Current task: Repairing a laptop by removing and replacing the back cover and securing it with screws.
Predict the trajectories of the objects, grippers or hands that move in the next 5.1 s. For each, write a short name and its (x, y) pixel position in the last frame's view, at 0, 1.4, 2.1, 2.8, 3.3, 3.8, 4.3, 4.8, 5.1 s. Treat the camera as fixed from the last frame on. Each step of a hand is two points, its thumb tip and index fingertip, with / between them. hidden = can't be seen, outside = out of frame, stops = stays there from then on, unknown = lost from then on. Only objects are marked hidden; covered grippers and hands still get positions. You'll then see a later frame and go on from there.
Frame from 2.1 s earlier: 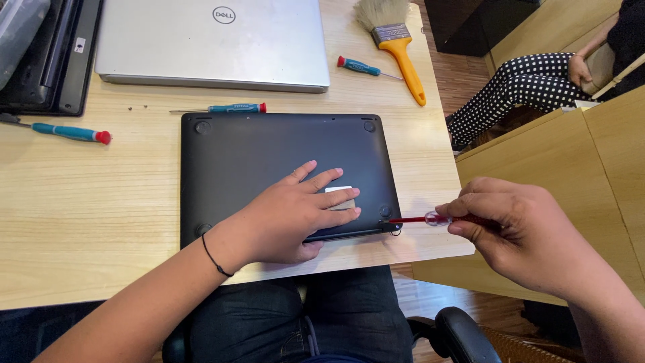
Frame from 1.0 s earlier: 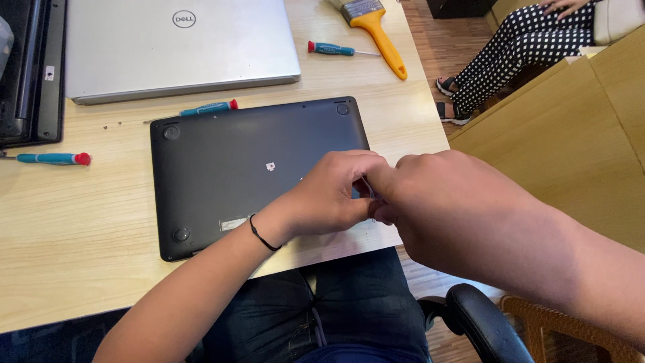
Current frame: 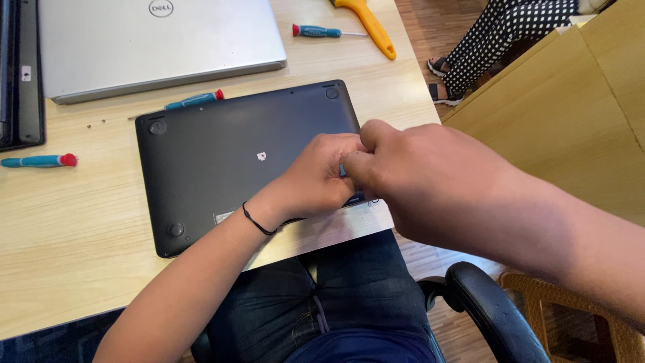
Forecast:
red-handled screwdriver: hidden (425, 180) (415, 176) (400, 177) (391, 178) (397, 178) (403, 179) stops
left hand: (360, 179)/(363, 180) (365, 200)/(376, 189) (364, 203)/(375, 190) (394, 190)/(402, 185) (386, 182)/(393, 180) (407, 206)/(407, 180) (400, 184)/(403, 183) (395, 190)/(412, 174) (421, 190)/(410, 178)
right hand: (417, 184)/(377, 179) (435, 180)/(432, 187) (439, 177)/(417, 186) (432, 189)/(394, 187) (427, 184)/(407, 174) (429, 196)/(418, 173) (423, 186)/(394, 174) (440, 185)/(402, 181) (436, 187)/(428, 169)

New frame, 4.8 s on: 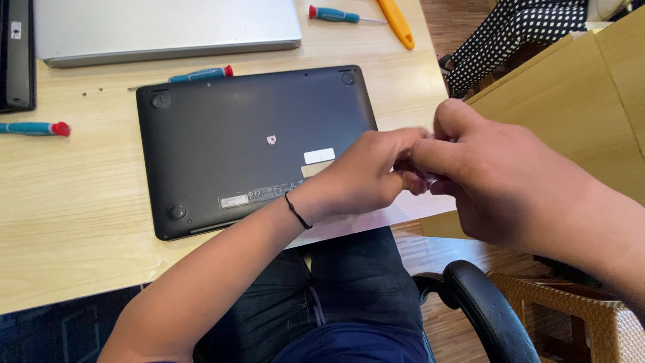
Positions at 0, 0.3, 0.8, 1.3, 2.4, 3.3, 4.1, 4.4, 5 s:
red-handled screwdriver: (425, 178) (423, 175) (427, 176) (281, 209) (166, 206) (153, 207) (156, 205) (159, 213) (154, 209)
left hand: (409, 184)/(429, 168) (439, 185)/(428, 171) (409, 178)/(424, 174) (203, 122)/(222, 108) (128, 113)/(132, 100) (140, 155)/(143, 144) (148, 176)/(151, 163) (160, 256)/(171, 198) (146, 241)/(167, 200)
right hand: (459, 181)/(420, 175) (454, 183)/(447, 164) (434, 183)/(424, 173) (298, 210)/(290, 213) (177, 210)/(177, 206) (166, 208)/(156, 204) (170, 210)/(161, 207) (187, 216)/(158, 217) (189, 205)/(150, 194)

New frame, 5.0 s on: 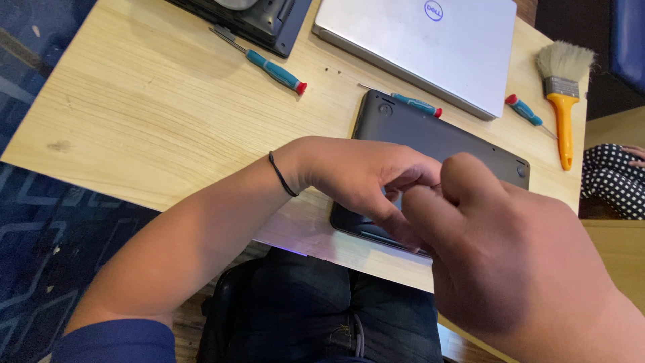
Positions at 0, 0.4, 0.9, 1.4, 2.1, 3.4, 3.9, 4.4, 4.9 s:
red-handled screwdriver: (413, 218) (408, 214) (403, 208) (406, 188) hidden (472, 78) (503, 87) (491, 89) (501, 88)
left hand: (416, 248)/(446, 223) (391, 215)/(408, 213) (410, 261)/(404, 217) (399, 242)/(408, 231) (406, 230)/(392, 227) (374, 99)/(384, 83) (399, 132)/(410, 98) (401, 129)/(412, 93) (459, 91)/(479, 97)
right hand: (458, 237)/(432, 210) (468, 248)/(379, 209) (436, 221)/(428, 196) (461, 249)/(420, 222) (452, 269)/(420, 261) (484, 79)/(496, 70) (515, 85)/(529, 79) (497, 74)/(523, 77) (540, 87)/(524, 80)

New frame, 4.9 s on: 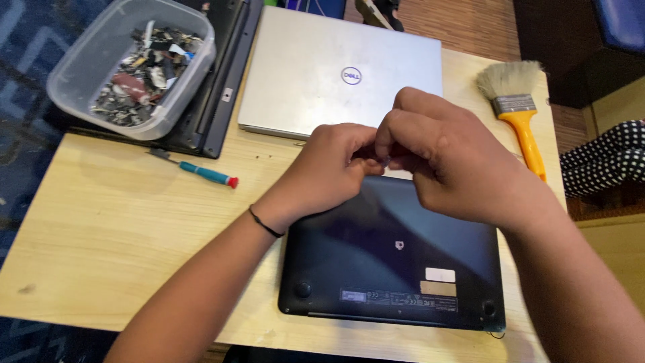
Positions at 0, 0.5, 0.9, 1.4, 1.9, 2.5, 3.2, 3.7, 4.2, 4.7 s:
red-handled screwdriver: (385, 160) (388, 166) (390, 159) (387, 157) (396, 145) (397, 145) (387, 159) (392, 161) (559, 161) (573, 171)
left hand: (359, 164)/(376, 167) (379, 170)/(382, 168) (376, 170)/(376, 166) (387, 171)/(378, 158) (383, 164)/(382, 155) (392, 168)/(388, 139) (371, 168)/(377, 160) (371, 165)/(378, 142) (372, 176)/(384, 172) (367, 177)/(382, 176)
right hand: (413, 157)/(388, 160) (386, 161)/(390, 165) (386, 164)/(383, 156) (385, 166)/(395, 160) (374, 159)/(388, 144) (377, 149)/(384, 132) (365, 157)/(378, 151) (364, 163)/(383, 153) (597, 134)/(620, 123) (608, 137)/(623, 129)

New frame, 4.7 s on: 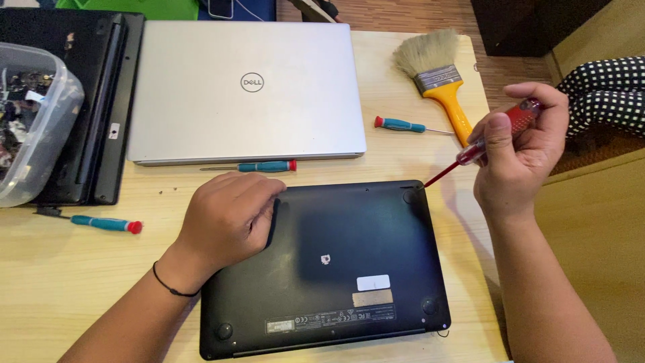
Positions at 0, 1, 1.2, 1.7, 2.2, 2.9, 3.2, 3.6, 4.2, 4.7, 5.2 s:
red-handled screwdriver: (475, 151) (468, 153) (468, 153) (460, 157) (455, 148) (437, 156) (421, 166) (418, 168) (420, 170) (431, 222) (411, 268)
tiny screw: (175, 189) hidden hidden hidden hidden hidden hidden hidden hidden (299, 225) (310, 229)
left hand: (265, 197)/(279, 193) (156, 186)/(174, 187) (158, 186)/(176, 187) (169, 189)/(175, 183) (176, 180)/(177, 179) (183, 184)/(185, 183) (187, 185)/(192, 180) (202, 182)/(204, 184) (201, 183)/(203, 180) (295, 223)/(296, 216) (308, 228)/(311, 225)
right hand: (497, 110)/(514, 96) (461, 126)/(500, 88) (462, 126)/(502, 88) (455, 128)/(498, 89) (469, 114)/(500, 94) (456, 124)/(482, 104) (436, 135)/(464, 109) (428, 139)/(458, 112) (435, 142)/(467, 114) (468, 242)/(515, 189) (434, 297)/(510, 260)

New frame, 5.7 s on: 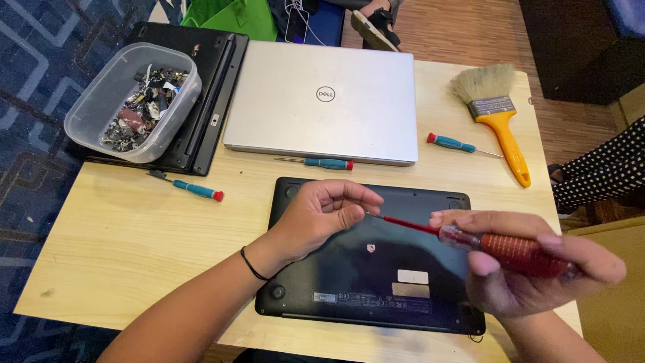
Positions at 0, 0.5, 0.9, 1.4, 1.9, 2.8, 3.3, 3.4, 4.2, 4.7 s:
red-handled screwdriver: (460, 238) (529, 172) (527, 170) (506, 182) (502, 188) (509, 195) (511, 197) (511, 199) (523, 192) (531, 173)
tiny screw: (369, 213) (470, 201) (471, 195) (411, 196) (408, 197) (410, 200) (409, 201) (409, 201) (442, 193) (480, 197)
left hand: (365, 213)/(376, 202) (366, 225)/(379, 216) (365, 227)/(379, 217) (406, 212)/(409, 186) (406, 203)/(402, 195) (403, 201)/(407, 191) (403, 202)/(406, 193) (403, 202)/(405, 192) (404, 212)/(412, 179) (394, 213)/(407, 202)
right hand: (479, 260)/(545, 248) (533, 152)/(572, 133) (531, 150)/(571, 133) (534, 165)/(580, 157) (529, 174)/(574, 162) (538, 190)/(584, 175) (539, 199)/(586, 180) (539, 205)/(586, 181) (550, 198)/(597, 176) (535, 160)/(572, 136)

